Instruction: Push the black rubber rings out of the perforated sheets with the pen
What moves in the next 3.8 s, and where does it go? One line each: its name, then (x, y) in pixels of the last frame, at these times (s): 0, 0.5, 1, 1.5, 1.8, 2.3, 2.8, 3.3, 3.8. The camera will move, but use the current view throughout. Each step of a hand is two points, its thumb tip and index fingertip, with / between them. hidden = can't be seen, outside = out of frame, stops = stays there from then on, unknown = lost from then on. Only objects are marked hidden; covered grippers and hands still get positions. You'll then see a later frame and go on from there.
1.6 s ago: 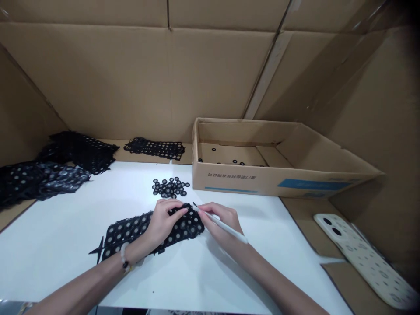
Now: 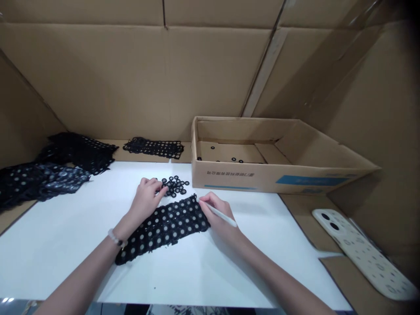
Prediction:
white pen: (219, 214) (220, 215) (220, 220) (225, 219) (225, 220) (227, 220) (223, 222) (219, 224) (219, 230)
left hand: (168, 188)/(162, 196) (163, 187)/(157, 191) (190, 217)/(189, 209) (187, 206)/(183, 208) (188, 208)/(183, 210) (188, 208)/(182, 211) (187, 207)/(181, 210) (189, 208)/(184, 212) (180, 203)/(177, 202)
right hand: (204, 201)/(203, 208) (203, 203)/(202, 209) (199, 211)/(198, 212) (202, 208)/(199, 211) (202, 209)/(199, 211) (202, 209)/(201, 212) (200, 208)/(200, 214) (198, 208)/(198, 213) (198, 213)/(197, 217)

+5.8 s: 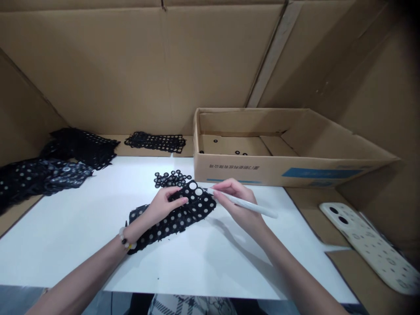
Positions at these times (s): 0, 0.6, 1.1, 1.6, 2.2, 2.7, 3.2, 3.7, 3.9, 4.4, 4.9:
white pen: (240, 202) (228, 216) (226, 215) (223, 218) (221, 223) (220, 225) (225, 211) (227, 219) (230, 220) (228, 215) (228, 214)
left hand: (188, 198)/(185, 201) (189, 199)/(185, 201) (190, 200)/(188, 204) (191, 202)/(190, 203) (194, 206)/(192, 206) (184, 197)/(180, 208) (167, 181)/(163, 187) (194, 212)/(192, 202) (191, 202)/(187, 206) (190, 201)/(183, 205) (191, 204)/(182, 207)
right hand: (214, 192)/(216, 192) (204, 204)/(204, 207) (204, 205)/(204, 206) (201, 204)/(199, 208) (201, 203)/(199, 207) (200, 206)/(198, 210) (207, 196)/(207, 202) (201, 207)/(202, 211) (204, 207)/(203, 207) (205, 204)/(202, 201) (204, 204)/(202, 207)

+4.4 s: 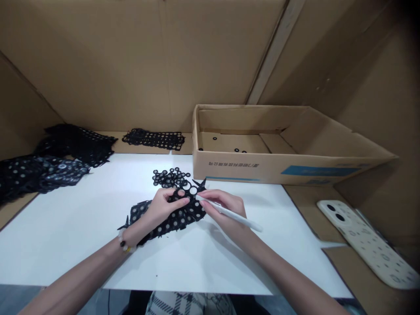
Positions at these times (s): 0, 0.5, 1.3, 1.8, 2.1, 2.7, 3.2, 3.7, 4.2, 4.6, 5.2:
white pen: (227, 213) (227, 212) (221, 219) (221, 220) (220, 223) (219, 213) (230, 204) (240, 215) (203, 236) (229, 209) (254, 193)
black perforated rubber sheet: (167, 215) (167, 215) (165, 216) (166, 216) (167, 216) (170, 221) (170, 221) (172, 221) (167, 223) (199, 224) (216, 227)
left hand: (189, 199)/(181, 203) (190, 201)/(181, 205) (190, 201)/(181, 207) (188, 198)/(184, 201) (188, 199)/(183, 202) (191, 203)/(186, 203) (187, 197)/(185, 198) (186, 198)/(184, 196) (172, 193)/(165, 191) (177, 199)/(176, 189) (183, 198)/(177, 202)
right hand: (203, 202)/(200, 199) (203, 202)/(201, 204) (199, 202)/(196, 205) (201, 201)/(196, 202) (201, 202)/(195, 203) (198, 200)/(196, 201) (204, 195)/(204, 197) (217, 196)/(208, 197) (179, 246)/(179, 214) (206, 208)/(199, 206) (241, 178)/(220, 192)

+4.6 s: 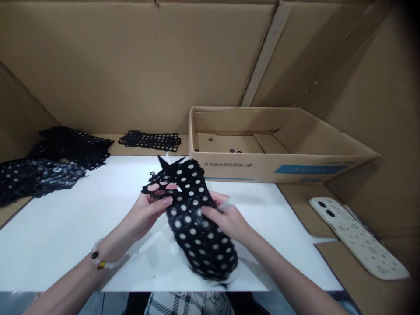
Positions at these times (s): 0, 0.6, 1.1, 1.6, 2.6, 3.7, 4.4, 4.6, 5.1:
white pen: (224, 207) (248, 192) (244, 232) (264, 264) (224, 262) (203, 251) (201, 239) (197, 245) (198, 243)
black perforated rubber sheet: (196, 223) (213, 226) (204, 222) (204, 232) stops
left hand: (174, 198)/(172, 190) (180, 198)/(174, 202) (178, 205)/(168, 207) (169, 217)/(166, 213) (164, 229)/(171, 229) (170, 236)/(170, 234) (169, 230)/(170, 233) (170, 232)/(171, 234) (158, 233)/(158, 235)
right hand: (202, 207)/(195, 206) (236, 177)/(216, 191) (226, 225)/(226, 224) (248, 249)/(251, 251) (204, 245)/(210, 254) (187, 242)/(182, 240) (184, 231)/(180, 233) stops

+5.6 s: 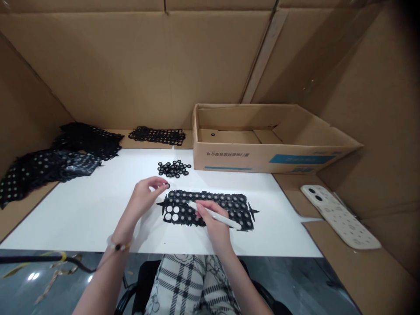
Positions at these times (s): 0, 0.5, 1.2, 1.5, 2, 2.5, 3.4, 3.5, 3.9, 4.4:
white pen: (214, 215) (216, 213) (226, 180) (231, 163) (235, 206) (249, 181) (227, 179) (227, 182) (221, 187) (221, 186)
black perforated rubber sheet: (207, 209) (207, 209) (202, 210) (202, 179) (185, 197) (169, 207) (175, 207) stops
small black rubber ring: (167, 186) (164, 162) hidden hidden hidden hidden hidden hidden hidden hidden
left hand: (168, 184)/(168, 183) (167, 162)/(166, 163) (178, 177)/(178, 178) (169, 165)/(187, 172) (170, 176)/(172, 182) (185, 185)/(188, 188) (195, 183)/(195, 189) (195, 182)/(195, 187) (195, 184)/(192, 185) (194, 185)/(194, 189)
right hand: (199, 205)/(195, 204) (202, 202)/(198, 202) (185, 194)/(190, 195) (203, 163)/(207, 169) (197, 197)/(204, 206) (244, 163)/(224, 177) (209, 176)/(207, 176) (207, 180)/(204, 178) (204, 183)/(199, 182) (204, 184)/(200, 183)

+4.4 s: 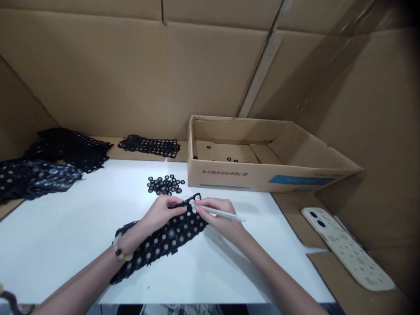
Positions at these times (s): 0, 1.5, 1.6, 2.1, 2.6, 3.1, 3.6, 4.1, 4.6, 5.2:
white pen: (218, 213) (212, 223) (211, 225) (211, 217) (210, 217) (219, 213) (195, 233) (193, 228) (198, 225) (211, 224)
black perforated rubber sheet: (161, 238) (162, 243) (162, 243) (162, 244) (164, 241) (166, 239) (164, 242) (163, 240) (167, 233) (171, 236)
left hand: (187, 210)/(186, 213) (189, 210)/(185, 208) (185, 205)/(182, 202) (185, 208)/(178, 216) (185, 208)/(176, 213) (183, 205)/(176, 211) (186, 216)/(184, 221) (188, 219)/(185, 228) (159, 183)/(160, 184) (197, 227)/(191, 224)
right hand: (198, 209)/(194, 208) (196, 207)/(191, 207) (195, 208)/(190, 208) (196, 205)/(193, 212) (198, 204)/(196, 212) (203, 202)/(200, 212) (193, 210)/(194, 217) (201, 211)/(196, 217) (200, 207)/(197, 216) (203, 205)/(196, 206)

